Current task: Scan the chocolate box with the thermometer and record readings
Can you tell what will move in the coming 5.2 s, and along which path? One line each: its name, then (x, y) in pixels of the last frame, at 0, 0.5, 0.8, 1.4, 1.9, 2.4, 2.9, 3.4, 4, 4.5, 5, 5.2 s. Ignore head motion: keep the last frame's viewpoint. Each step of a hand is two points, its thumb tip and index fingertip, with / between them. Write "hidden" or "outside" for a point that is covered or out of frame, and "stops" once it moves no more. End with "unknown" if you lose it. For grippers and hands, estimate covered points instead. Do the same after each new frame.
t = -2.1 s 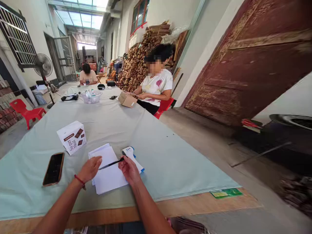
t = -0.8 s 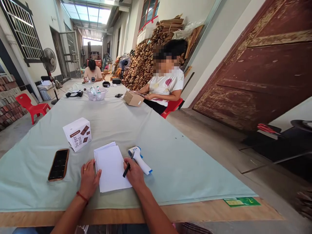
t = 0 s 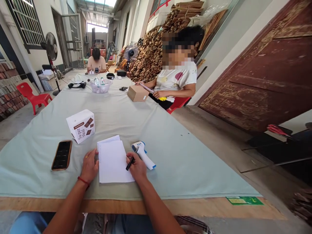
black pen: (131, 161) (129, 162) (131, 161) (118, 158) (114, 162) (118, 164) (114, 162) stops
left hand: (95, 161)/(98, 150) (99, 158)/(98, 149) (102, 143)/(106, 139) (99, 165)/(103, 157) (102, 168)/(104, 158) (106, 173)/(105, 158) stops
right hand: (127, 158)/(127, 156) (122, 160)/(124, 154) (126, 156)/(126, 151) (108, 157)/(110, 158) (106, 164)/(107, 165) (109, 162)/(110, 164) (107, 164)/(107, 165) stops

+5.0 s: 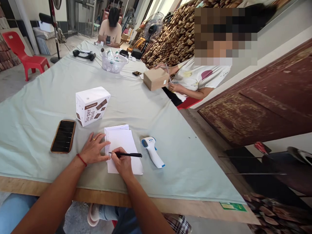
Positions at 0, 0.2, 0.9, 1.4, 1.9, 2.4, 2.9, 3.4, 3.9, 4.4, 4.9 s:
black pen: (126, 154) (127, 154) (127, 155) (127, 155) (128, 155) (127, 150) (126, 147) stops
white and blue infrared thermometer: (153, 152) (153, 152) (153, 152) (153, 152) (153, 152) (153, 152) (149, 143) (152, 136) (153, 139) (110, 125) (110, 122)
white Super Meal chocolate box: (92, 107) (92, 107) (92, 107) (92, 107) (92, 107) (92, 107) (92, 107) (91, 100) (95, 115) (94, 116) (95, 112)
left hand: (109, 158)/(110, 144) (108, 158)/(109, 144) (108, 158)/(110, 144) (108, 158)/(109, 144) (108, 159)/(109, 144) (105, 156)/(107, 143) (96, 136)/(91, 131) (87, 109)/(75, 105) (83, 121)/(81, 116) (87, 125)/(82, 117) (88, 122)/(83, 116)
right hand: (113, 153)/(113, 154) (114, 153)/(114, 154) (114, 153)/(114, 155) (115, 153)/(115, 155) (115, 153)/(115, 155) (133, 145)/(126, 135) (145, 145)/(151, 140) (147, 142)/(152, 132) (142, 137)/(138, 141) (102, 127)/(103, 137) unknown

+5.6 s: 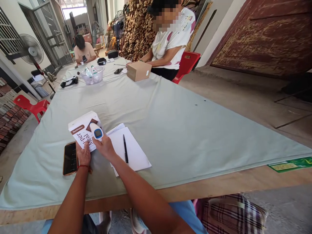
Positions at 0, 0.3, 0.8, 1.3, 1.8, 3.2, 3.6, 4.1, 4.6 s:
black pen: (125, 149) (125, 149) (125, 149) (125, 149) (125, 149) (125, 149) (125, 149) (122, 153) (128, 158)
white and blue infrared thermometer: (97, 133) (97, 134) (126, 132) (147, 138) (145, 138) (144, 137) (154, 145) stops
left hand: (86, 141)/(83, 138) (87, 141)/(82, 138) (93, 144)/(84, 139) (92, 142)/(85, 142) (92, 141)/(85, 142) (90, 144)/(86, 149) (101, 149)/(99, 151) (116, 165)/(112, 148) (118, 166)/(112, 149)
right hand: (91, 138)/(93, 140) (92, 138)/(94, 142) (120, 139)/(123, 140) (143, 140)/(144, 147) (140, 142)/(143, 148) (142, 144)/(147, 135) (135, 145)/(129, 141) (131, 150)/(129, 152) (117, 158)/(118, 157)

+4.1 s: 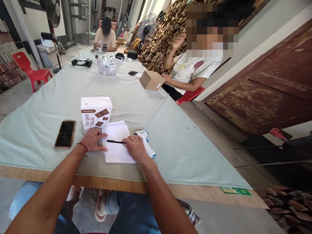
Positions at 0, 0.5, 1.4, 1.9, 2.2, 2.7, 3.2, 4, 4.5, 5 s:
black pen: (117, 142) (124, 146) (121, 148) stops
right hand: (125, 142)/(123, 143) (112, 144)/(113, 143) (110, 148)/(109, 148) (109, 148)/(108, 149) (109, 148)/(108, 149) (109, 148)/(108, 149) (110, 148)/(109, 148) stops

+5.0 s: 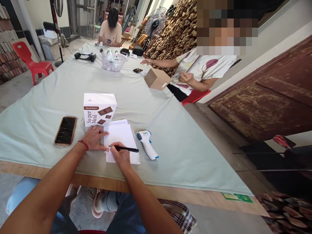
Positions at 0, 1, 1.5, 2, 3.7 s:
black pen: (124, 148) (124, 146) (124, 139) stops
white and blue infrared thermometer: (147, 145) (147, 145) (142, 137) (113, 124) (105, 131)
left hand: (107, 151)/(108, 134) (100, 135)/(98, 133) (93, 123)/(79, 110) (95, 122)/(87, 112) (85, 117)/(86, 116)
right hand: (112, 146)/(111, 148) (125, 142)/(120, 132) (139, 143)/(144, 139) (107, 130)/(106, 134) (97, 134)/(96, 138)

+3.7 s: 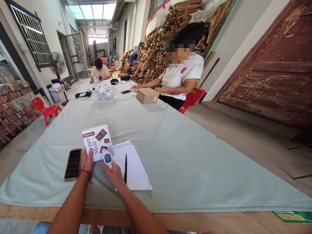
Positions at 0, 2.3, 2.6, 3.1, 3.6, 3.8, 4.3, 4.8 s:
black pen: (126, 168) (126, 168) (126, 168) (126, 168) (126, 168) (126, 168) (114, 163) (128, 171)
white and blue infrared thermometer: (108, 159) hidden (116, 158) (151, 175) (163, 160) (162, 161) (168, 167) (168, 167)
white Super Meal chocolate box: (97, 142) (98, 141) (99, 141) (98, 138) (93, 137) (93, 139) stops
left hand: (90, 148)/(92, 146) (98, 152)/(91, 144) (99, 152)/(89, 143) (99, 150)/(83, 140) (96, 150)/(81, 143) (95, 151)/(82, 144) (100, 159)/(97, 155) (119, 176)/(117, 166)

